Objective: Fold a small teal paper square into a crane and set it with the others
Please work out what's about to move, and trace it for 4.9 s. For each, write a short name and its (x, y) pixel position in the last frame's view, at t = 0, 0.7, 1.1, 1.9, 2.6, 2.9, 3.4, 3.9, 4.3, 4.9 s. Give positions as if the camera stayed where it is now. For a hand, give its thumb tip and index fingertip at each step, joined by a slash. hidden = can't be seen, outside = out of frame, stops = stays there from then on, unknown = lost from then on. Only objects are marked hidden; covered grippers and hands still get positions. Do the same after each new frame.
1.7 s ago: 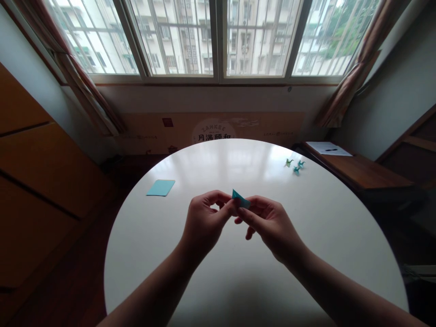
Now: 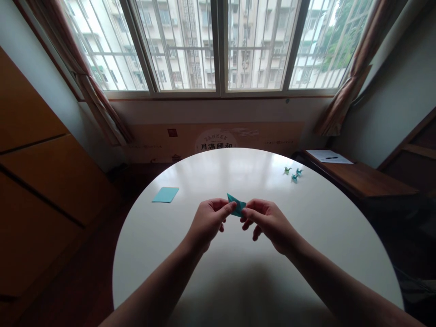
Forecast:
partly folded teal paper: (237, 206) (242, 215) (242, 208) (244, 214) (243, 211) (242, 211) (243, 213) (246, 214) (243, 209) (242, 212)
left hand: (241, 204)/(238, 213) (241, 205)/(240, 211) (241, 205)/(241, 210) (238, 207)/(239, 205) (241, 208)/(242, 211) (240, 209)/(240, 212) (230, 199)/(230, 208) (239, 207)/(238, 216) (238, 205)/(237, 213) (238, 207)/(235, 217)
right hand: (240, 211)/(241, 217) (243, 207)/(241, 209) (241, 212)/(241, 205) (242, 214)/(239, 206) (242, 213)/(240, 205) (242, 214)/(240, 207) (241, 214)/(239, 208) (239, 215)/(239, 201) (243, 208)/(239, 213) (241, 212)/(240, 217)

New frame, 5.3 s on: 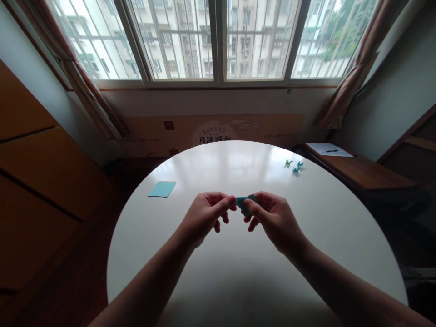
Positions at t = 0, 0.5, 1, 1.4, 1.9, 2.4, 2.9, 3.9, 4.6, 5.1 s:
partly folded teal paper: (244, 204) (241, 201) (242, 213) (245, 212) (247, 209) (244, 219) (244, 222) (238, 204) (239, 211) (238, 214)
left hand: (240, 201)/(237, 210) (236, 207)/(234, 211) (233, 226)/(237, 227) (232, 222)/(231, 222) (243, 210)/(238, 210) (241, 215)/(238, 216) (236, 227)/(236, 228) (236, 199)/(232, 208) (239, 208)/(238, 213) (240, 209)/(240, 214)
right hand: (243, 202)/(240, 207) (238, 208)/(237, 210) (241, 224)/(240, 228) (243, 224)/(243, 228) (240, 218)/(242, 222) (239, 211)/(239, 215) (242, 224)/(242, 227) (239, 205)/(239, 211) (241, 210)/(243, 212) (242, 215)/(241, 219)

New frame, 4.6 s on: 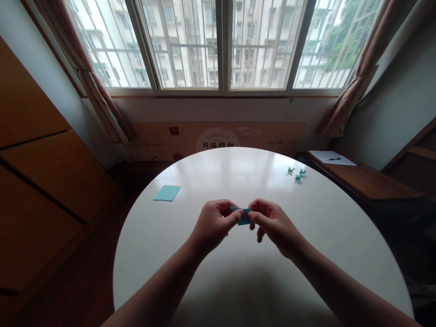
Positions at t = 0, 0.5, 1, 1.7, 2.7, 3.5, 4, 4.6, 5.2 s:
partly folded teal paper: (243, 216) (243, 219) (240, 216) (244, 208) (245, 214) (247, 213) (247, 207) (244, 207) (242, 214)
left hand: (244, 213)/(242, 219) (244, 214)/(244, 219) (243, 209)/(240, 214) (243, 211)/(239, 218) (242, 204)/(242, 209) (241, 205)/(242, 205) (242, 203)/(240, 203) (244, 207)/(241, 213) (245, 210)/(243, 216)
right hand: (246, 215)/(248, 217) (246, 220)/(245, 225) (243, 220)/(241, 220) (239, 215)/(238, 222) (246, 210)/(243, 208) (245, 212)/(243, 205) (243, 212)/(247, 206) (250, 213)/(246, 207) (245, 213)/(248, 210)

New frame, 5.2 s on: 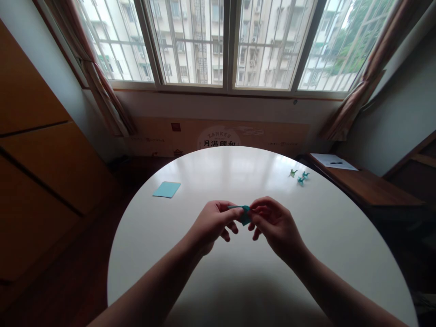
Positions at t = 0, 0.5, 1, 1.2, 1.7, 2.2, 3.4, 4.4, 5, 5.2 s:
right hand: (247, 214)/(251, 211) (249, 220)/(249, 218) (251, 215)/(248, 214) (248, 217)/(248, 216) (247, 217)/(247, 217) (251, 214)/(252, 213) (249, 210)/(246, 216) (244, 219)/(246, 225) stops

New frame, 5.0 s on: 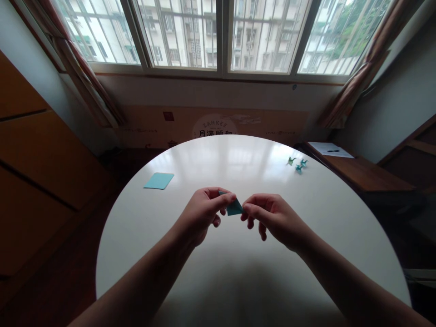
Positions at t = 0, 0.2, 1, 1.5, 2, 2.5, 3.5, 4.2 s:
partly folded teal paper: (234, 206) (236, 208) (233, 201) (236, 197) (237, 196) (245, 190) (252, 197) (248, 199)
left hand: (239, 196)/(235, 204) (240, 198)/(237, 206) (241, 197)/(237, 207) (231, 187)/(230, 183) (232, 202)/(239, 201) (241, 198)/(236, 197) (243, 201)/(246, 197) (244, 208)/(247, 211)
right hand: (242, 207)/(241, 216) (243, 204)/(240, 215) (237, 210)/(236, 219) (241, 204)/(242, 214) (242, 200)/(237, 204) (246, 195)/(244, 199) (250, 196)/(249, 203) (246, 204)/(245, 209)

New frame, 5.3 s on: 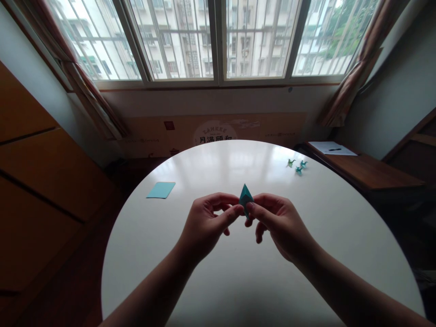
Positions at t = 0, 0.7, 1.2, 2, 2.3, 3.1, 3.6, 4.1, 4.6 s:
partly folded teal paper: (245, 199) (244, 200) (245, 200) (245, 206) (245, 219) (250, 245) (251, 253) (248, 261) (250, 265)
left hand: (245, 208)/(244, 204) (247, 209)/(246, 208) (246, 205)/(245, 207) (238, 201)/(236, 205) (243, 213)/(238, 206) (243, 249)/(235, 257) (245, 284)/(260, 267) outside/(255, 274) (268, 326)/(253, 272)
right hand: (245, 208)/(241, 210) (241, 212)/(237, 208) (243, 210)/(240, 208) (245, 202)/(240, 204) (242, 212)/(242, 209) (274, 252)/(268, 247) (274, 248)/(268, 248) (263, 272)/(247, 272) (259, 261)/(245, 264)

